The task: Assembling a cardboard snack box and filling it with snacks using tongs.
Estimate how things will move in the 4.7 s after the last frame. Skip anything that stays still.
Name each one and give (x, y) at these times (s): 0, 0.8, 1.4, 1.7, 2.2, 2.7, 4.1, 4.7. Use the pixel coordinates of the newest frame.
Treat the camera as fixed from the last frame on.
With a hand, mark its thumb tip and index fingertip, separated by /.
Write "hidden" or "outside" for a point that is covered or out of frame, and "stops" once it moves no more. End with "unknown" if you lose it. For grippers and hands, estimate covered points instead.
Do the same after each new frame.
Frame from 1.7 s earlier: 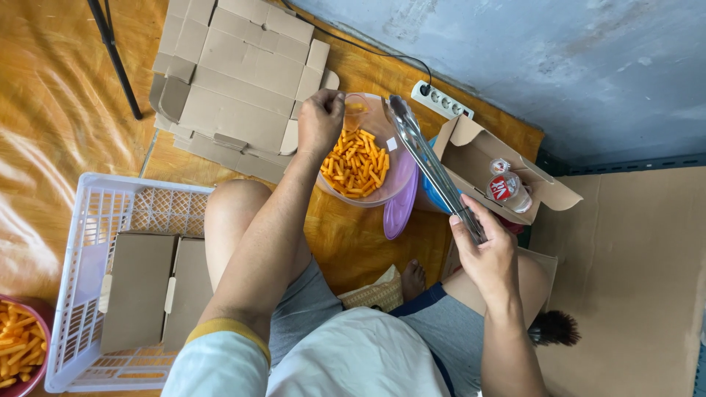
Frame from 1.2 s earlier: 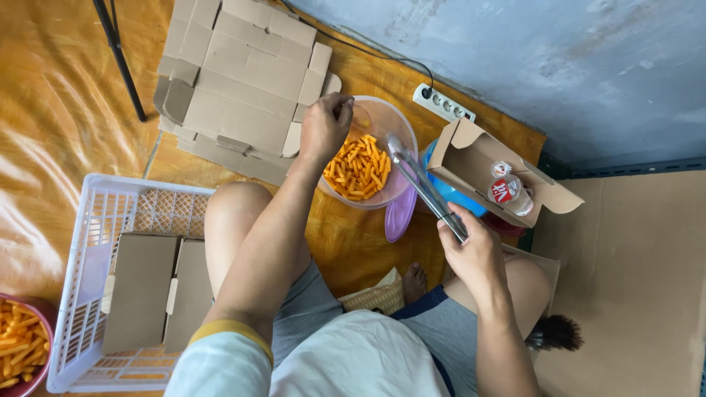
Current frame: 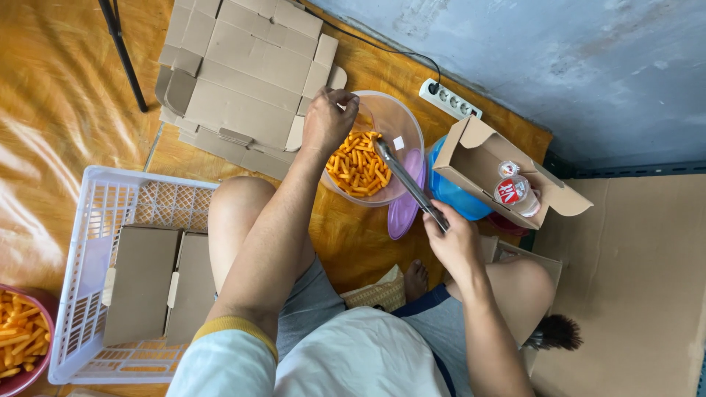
metal tongs: (411, 184) (417, 186) (407, 184) (376, 172) (374, 172) (380, 163) (430, 190) (436, 187)
small clear plastic snack bag: (361, 119) (365, 134) (368, 120) (366, 117) (366, 118) (367, 122) (366, 128) (368, 128)
left hand: (355, 102)/(356, 103) (368, 119)/(369, 117) (363, 102)/(363, 101) (359, 100)/(360, 99) (361, 102)/(361, 103) (363, 107)/(364, 106) (362, 110)/(365, 109) (363, 113)/(365, 111)
right hand: (428, 216)/(431, 203) (444, 232)/(450, 206) (422, 214)/(429, 199) (386, 200)/(391, 190) (388, 202)/(391, 189) (399, 196)/(401, 177) (449, 237)/(457, 215) (456, 237)/(466, 214)

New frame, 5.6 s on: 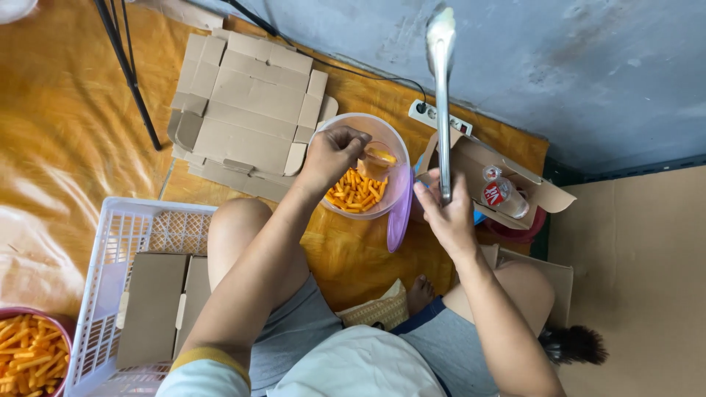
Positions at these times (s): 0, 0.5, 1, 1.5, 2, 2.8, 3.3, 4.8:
metal tongs: (442, 105) (535, 71) (528, 55) (503, 60) (499, 62) (509, 65) (528, 68) (570, 73)
small clear plastic snack bag: (375, 162) (459, 156) (459, 153) (442, 165) (444, 164) (441, 169) (448, 161) (456, 155)
left hand: (363, 139)/(368, 143) (474, 174)/(455, 125) (463, 168)/(462, 149) (457, 175)/(456, 158) (462, 166)/(464, 155) (454, 142)/(455, 136) (440, 144)/(436, 123) (446, 155)/(444, 136)
right hand: (417, 188)/(430, 175) (491, 149)/(476, 152) (494, 141)/(480, 154) (460, 156)/(464, 151) (468, 158)/(465, 153) (474, 154)/(471, 152) (482, 149)/(478, 152) (495, 146)/(494, 146)

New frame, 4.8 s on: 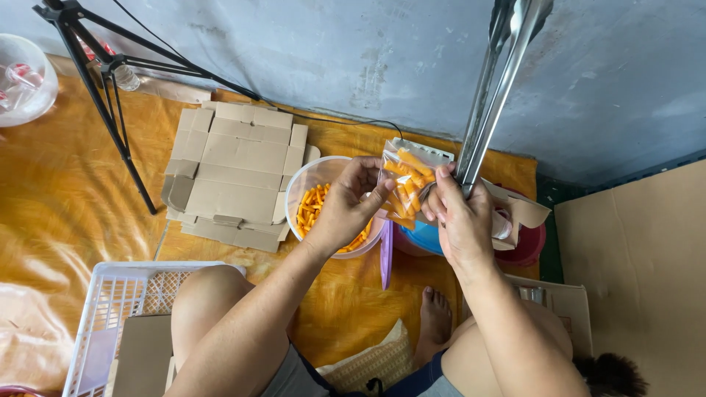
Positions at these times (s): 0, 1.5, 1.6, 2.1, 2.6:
metal tongs: (492, 94) (473, 94) (465, 95) (469, 95) (516, 94)
small clear plastic snack bag: (405, 183) (398, 193) (395, 191) (394, 192) (400, 210)
left hand: (393, 184)/(390, 167) (385, 174)/(383, 168) (382, 168)/(380, 165) (382, 166)/(378, 166) (378, 176)/(374, 180)
right hand: (440, 170)/(440, 170) (430, 173)/(428, 174) (426, 175)/(424, 172) (428, 175)/(426, 173) (473, 168)/(468, 157)

